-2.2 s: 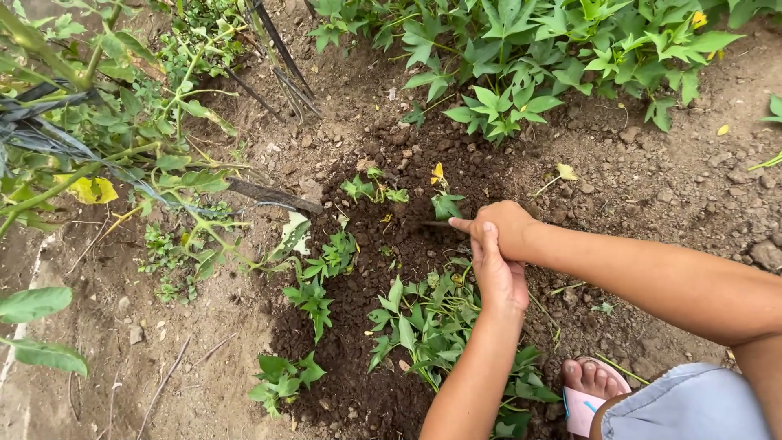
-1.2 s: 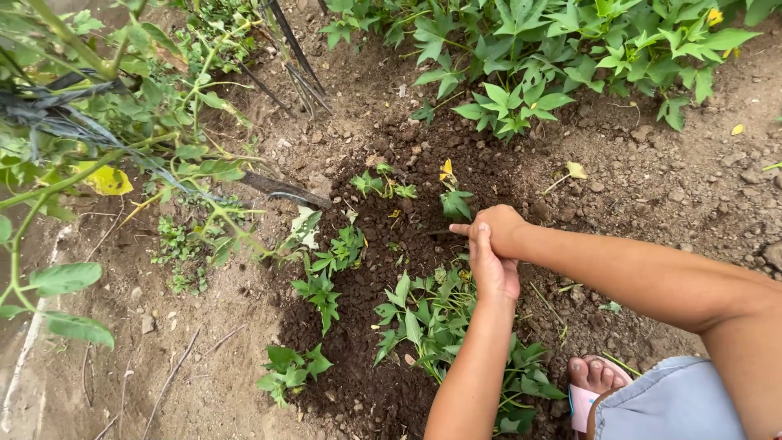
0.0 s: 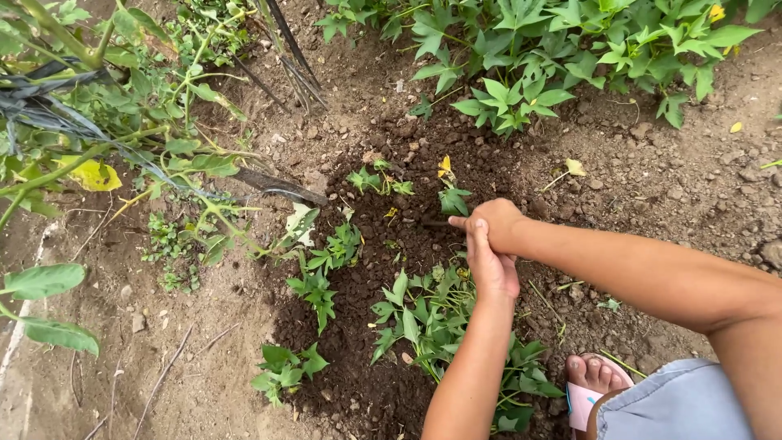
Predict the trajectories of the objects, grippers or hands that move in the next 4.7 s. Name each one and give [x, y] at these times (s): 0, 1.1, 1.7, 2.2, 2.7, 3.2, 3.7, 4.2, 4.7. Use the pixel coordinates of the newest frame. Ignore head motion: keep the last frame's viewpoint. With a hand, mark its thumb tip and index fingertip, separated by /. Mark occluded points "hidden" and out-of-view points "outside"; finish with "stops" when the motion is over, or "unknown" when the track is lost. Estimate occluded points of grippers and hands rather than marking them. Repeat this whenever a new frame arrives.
knife with a grey handle: [442, 222] [465, 219] [465, 219] [542, 181] [568, 168] [563, 172] [559, 176] [568, 188] [599, 190]
thin vine cutting with a pale yellow leaf: [561, 176] [561, 176] [561, 176] [561, 176] [561, 176] [561, 176] [561, 176] [561, 176] [558, 202]
left hand: [481, 218]/[468, 213] [509, 214]/[508, 207] [515, 226]/[507, 210] [580, 228]/[552, 216] [613, 180]/[568, 179] [613, 172]/[565, 173] [593, 186]/[569, 183] [553, 197]/[548, 193] [515, 206]/[530, 200]
right hand: [477, 226]/[467, 226] [517, 233]/[493, 228] [510, 218]/[478, 215] [553, 233]/[549, 192] [593, 192]/[586, 190] [554, 208]/[538, 195] [559, 203]/[546, 197] [575, 203]/[571, 196] [604, 212]/[592, 195]

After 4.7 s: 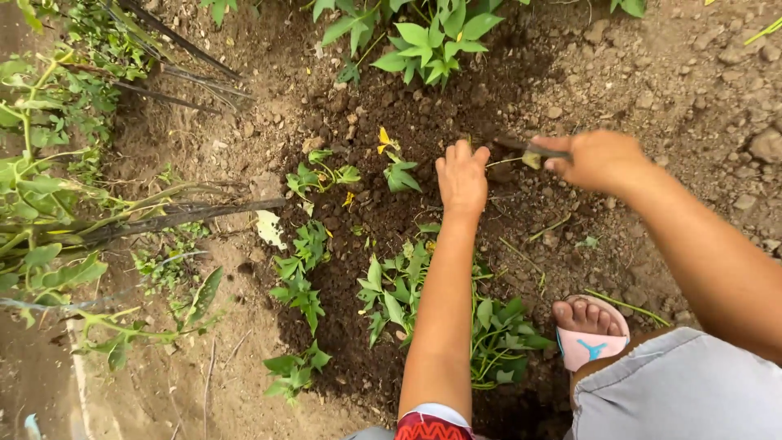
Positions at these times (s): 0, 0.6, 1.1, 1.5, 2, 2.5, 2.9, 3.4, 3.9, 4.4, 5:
knife with a grey handle: [533, 149] [501, 148] [490, 168] [531, 173] [531, 173] [531, 173] [531, 173] [531, 173] [531, 173] [529, 169] [526, 165]
thin vine cutting with a pale yellow leaf: [503, 160] [440, 179] [432, 191] [420, 221] [440, 231] [418, 239] [411, 215] [414, 188] [436, 187] [458, 188] [458, 196]
left hand: [467, 166]/[481, 156] [439, 198]/[442, 191] [444, 205]/[444, 194] [434, 219]/[436, 204] [451, 274]/[451, 266] [397, 232]/[399, 219] [394, 210]/[376, 190] [453, 189]/[446, 180] [464, 189]/[457, 177] [476, 186]/[477, 179] [483, 193]/[478, 185]
right hand: [550, 166]/[537, 145] [524, 158]/[521, 144] [513, 176]/[513, 163] [459, 232]/[455, 228] [471, 234]/[466, 232] [458, 229]/[447, 226] [468, 203]/[460, 191] [471, 193]/[464, 188] [488, 195]/[482, 192] [514, 189]/[503, 183] [524, 174]/[510, 166]

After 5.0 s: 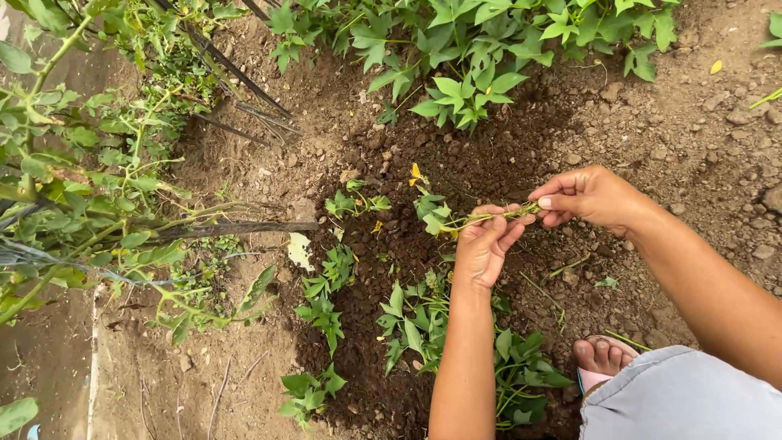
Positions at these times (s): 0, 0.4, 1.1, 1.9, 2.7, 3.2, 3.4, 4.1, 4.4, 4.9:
knife with a grey handle: [547, 198] [545, 196] [535, 181] [551, 145] [531, 184] [521, 208] [531, 194] [534, 193] [522, 200] [539, 180]
thin vine cutting with a pale yellow leaf: [484, 216] [460, 218] [435, 225] [443, 226] [440, 226] [447, 226] [438, 230] [434, 229] [443, 218] [484, 174]
left hand: [506, 220]/[502, 213] [481, 214]/[476, 208] [454, 221]/[451, 217] [466, 220]/[464, 216] [464, 219]/[462, 216] [476, 221]/[474, 215] [463, 225]/[461, 219] [460, 219]/[458, 215] [474, 220]/[474, 214] [486, 198]/[486, 195]
right hand: [545, 206]/[532, 199] [549, 189]/[548, 166] [566, 189]/[577, 191] [578, 142]/[574, 134] [553, 189]/[561, 186] [535, 231]/[530, 215] [550, 201]/[553, 198] [552, 196]/[548, 189] [540, 208]/[541, 204] [568, 189]/[562, 182]

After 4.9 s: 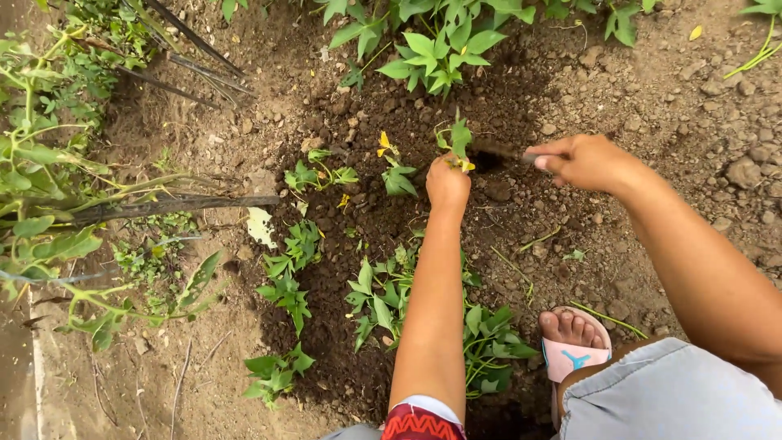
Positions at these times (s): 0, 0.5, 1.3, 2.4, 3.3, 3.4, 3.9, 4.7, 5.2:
knife with a grey handle: [516, 155] [507, 148] [497, 187] [473, 203] [482, 219] [484, 216] [487, 222] [470, 251] [518, 264]
thin vine cutting with a pale yellow leaf: [457, 147] [456, 144] [442, 163] stops
leafy green vine cutting: hidden hidden hidden hidden hidden hidden [432, 234] [422, 233] [413, 215]
left hand: [458, 171]/[458, 169] [458, 173]/[454, 168] [458, 189]/[448, 180] [430, 215]/[418, 204] [452, 238]/[441, 229] [450, 228]/[437, 224] [403, 209]/[396, 204] [399, 247]/[404, 235] [393, 224]/[392, 234]
right hand: [545, 165]/[538, 157] [519, 165]/[515, 151] [516, 213]/[509, 193] [492, 218]/[479, 203] [498, 228]/[489, 221] [502, 230]/[495, 219] [503, 232]/[496, 224] [488, 261]/[482, 253] [468, 244]/[455, 234]

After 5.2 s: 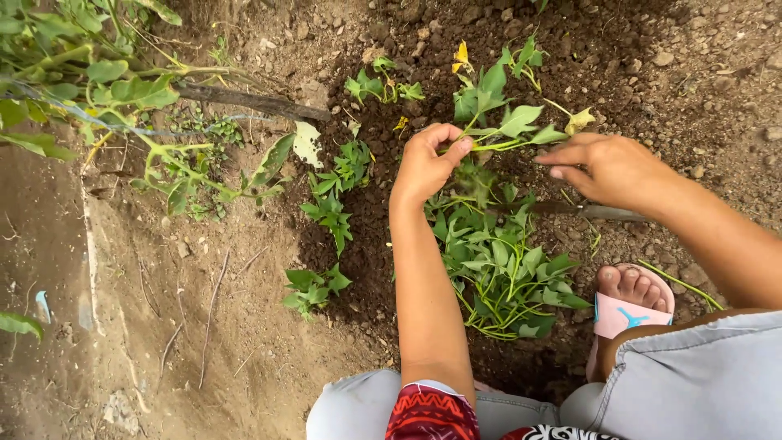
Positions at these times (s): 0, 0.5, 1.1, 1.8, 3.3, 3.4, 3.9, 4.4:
knife with a grey handle: [577, 210] [577, 210] [577, 210] [577, 210] [577, 210] [577, 210] [577, 210] [591, 200]
leafy green vine cutting: [495, 132] [512, 106] [476, 91] [495, 97] [529, 103] [524, 115] [529, 115] [520, 85]
left hand: [470, 140]/[465, 152] [485, 117]/[491, 118] [462, 105]/[470, 106] [483, 107]/[485, 105] [567, 113]/[561, 96] [563, 117]/[559, 107] [558, 115]/[557, 108] [555, 86]/[553, 78]
right hand: [553, 172]/[536, 161] [510, 247]/[502, 243] [542, 197]/[525, 176] [595, 145]/[576, 156] [582, 112]/[580, 97] [582, 116]/[580, 99] [593, 115]/[590, 102] [617, 217]/[619, 195]

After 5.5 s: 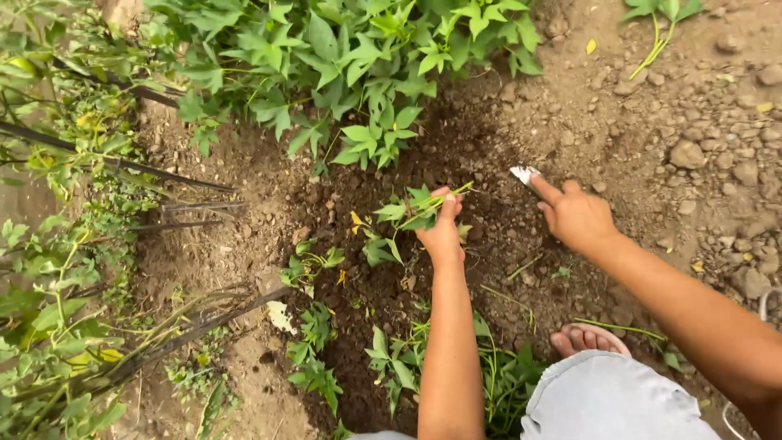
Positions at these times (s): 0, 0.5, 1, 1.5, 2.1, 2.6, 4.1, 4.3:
knife with a grey handle: [532, 180] [527, 179] [521, 179] [496, 199] [503, 193] [512, 187] [503, 195] [508, 188]
leafy green vine cutting: [425, 207] [406, 199] [418, 213] [420, 214] [416, 218] [411, 229] [442, 183] [446, 175]
left hand: [451, 196]/[448, 189] [430, 193]/[423, 185] [443, 207]/[436, 199] [448, 208]/[443, 201] [446, 211]/[441, 206] [437, 218]/[418, 211] [460, 192]/[456, 187] [461, 185]/[458, 186]
right hand: [543, 204]/[536, 176] [507, 192]/[518, 193] [532, 192]/[532, 179] [508, 214]/[501, 194] [509, 194]/[525, 195] [523, 204]/[527, 187] [512, 207]/[506, 191] [522, 202]/[517, 189]

